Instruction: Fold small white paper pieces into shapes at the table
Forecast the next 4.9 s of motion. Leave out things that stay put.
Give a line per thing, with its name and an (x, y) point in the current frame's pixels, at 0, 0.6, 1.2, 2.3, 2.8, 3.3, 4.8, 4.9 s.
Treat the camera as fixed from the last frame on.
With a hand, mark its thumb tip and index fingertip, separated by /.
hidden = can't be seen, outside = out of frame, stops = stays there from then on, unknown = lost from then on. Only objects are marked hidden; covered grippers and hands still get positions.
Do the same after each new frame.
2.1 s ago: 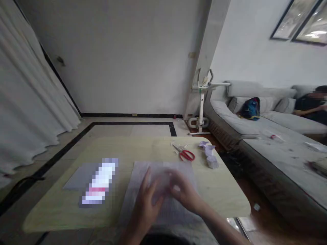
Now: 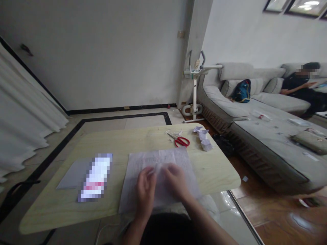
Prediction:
small white paper piece: (158, 173) (153, 171) (159, 179) (160, 184) (161, 184) (160, 184) (158, 181) (158, 182)
left hand: (154, 173)/(152, 167) (154, 174)/(154, 170) (156, 174)/(158, 177) stops
right hand: (163, 168)/(164, 175) (157, 177)/(153, 170) (162, 171)/(162, 175) stops

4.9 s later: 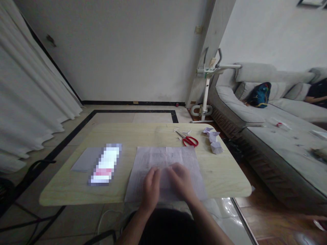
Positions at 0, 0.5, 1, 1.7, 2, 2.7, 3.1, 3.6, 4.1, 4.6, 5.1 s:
small white paper piece: (165, 178) (165, 178) (166, 179) (164, 179) (165, 180) (168, 177) (170, 174) (170, 172) (167, 171) (166, 175) (166, 178)
left hand: (160, 170)/(163, 172) (161, 170)/(163, 173) (161, 171)/(164, 173) (160, 170)/(162, 170) (160, 170)/(163, 172) (166, 173)/(167, 172) (167, 175)/(164, 163) (163, 173)/(164, 162) (161, 172)/(162, 162) (163, 171)/(162, 169) (162, 172)/(162, 169)
right hand: (168, 168)/(169, 173) (169, 167)/(171, 174) (170, 168)/(171, 174) (170, 169)/(170, 176) (171, 168)/(173, 177) (174, 167)/(176, 176) (177, 164)/(177, 172) (175, 166)/(175, 174) (173, 167)/(177, 177) (172, 168)/(176, 178) (171, 169)/(175, 177)

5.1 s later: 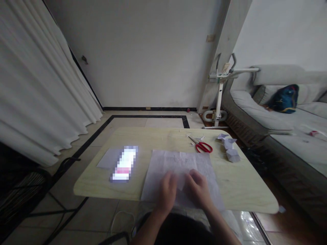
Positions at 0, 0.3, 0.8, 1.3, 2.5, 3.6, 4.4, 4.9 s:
small white paper piece: (180, 182) (181, 182) (180, 181) (177, 179) (179, 175) stops
left hand: (176, 175)/(176, 173) (176, 174)/(177, 174) (175, 174)/(174, 172) (169, 173)/(170, 171) (176, 177)/(174, 172) (179, 177)/(176, 164) stops

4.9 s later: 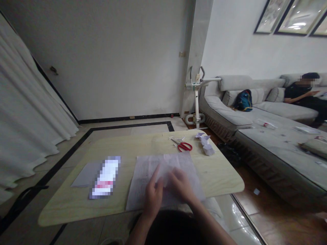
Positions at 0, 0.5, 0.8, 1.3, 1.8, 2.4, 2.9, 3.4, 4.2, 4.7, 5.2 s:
left hand: (161, 177)/(159, 166) (162, 177)/(160, 166) (162, 178)/(161, 166) (160, 176)/(160, 174) (160, 176)/(160, 174) (162, 176)/(161, 174) (162, 177)/(161, 177) stops

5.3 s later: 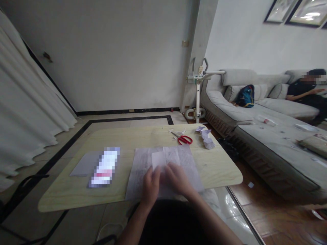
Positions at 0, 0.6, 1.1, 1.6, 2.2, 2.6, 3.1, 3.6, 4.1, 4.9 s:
small white paper piece: (158, 162) (163, 163) (156, 154) (152, 152) (152, 152) (152, 157) (158, 164) (160, 170) (166, 175) (166, 175)
large printed paper sheet: (163, 171) (166, 175) (164, 176) (161, 176) (161, 176) (162, 172) (160, 165) (161, 169) stops
left hand: (160, 167)/(163, 169) (162, 166)/(162, 175) (157, 157)/(158, 162) (153, 155)/(156, 158) (153, 155)/(156, 158) (153, 161)/(155, 162) (158, 168)/(160, 174) (156, 165)/(156, 168) (162, 169)/(160, 177) (161, 167)/(160, 174)
right hand: (166, 167)/(169, 176) (180, 177)/(177, 177) (177, 200)/(171, 203) (175, 210)/(167, 210) (174, 211)/(168, 212) (177, 197)/(172, 191) (179, 176)/(173, 170) (166, 171)/(172, 179) (171, 169)/(175, 178) (169, 166)/(172, 174)

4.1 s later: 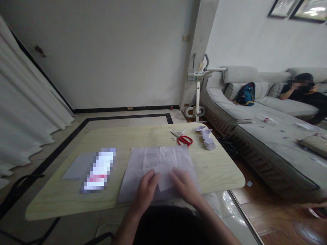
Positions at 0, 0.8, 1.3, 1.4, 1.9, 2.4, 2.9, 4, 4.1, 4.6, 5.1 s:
left hand: (160, 173)/(159, 181) (159, 171)/(159, 178) (160, 172)/(158, 182) (160, 172)/(158, 181) (159, 172)/(160, 179) (161, 173)/(163, 168) (161, 172)/(161, 174) (159, 171)/(156, 177) (158, 170)/(154, 178) (162, 173)/(157, 180) (163, 175)/(158, 183)
right hand: (170, 173)/(174, 183) (168, 169)/(171, 178) (170, 168)/(171, 177) (170, 168)/(172, 178) (169, 168)/(172, 177) (169, 168)/(172, 177) (169, 167)/(172, 176) (168, 169)/(169, 174) (167, 170)/(168, 173) (171, 172)/(174, 176) (172, 169)/(173, 175)

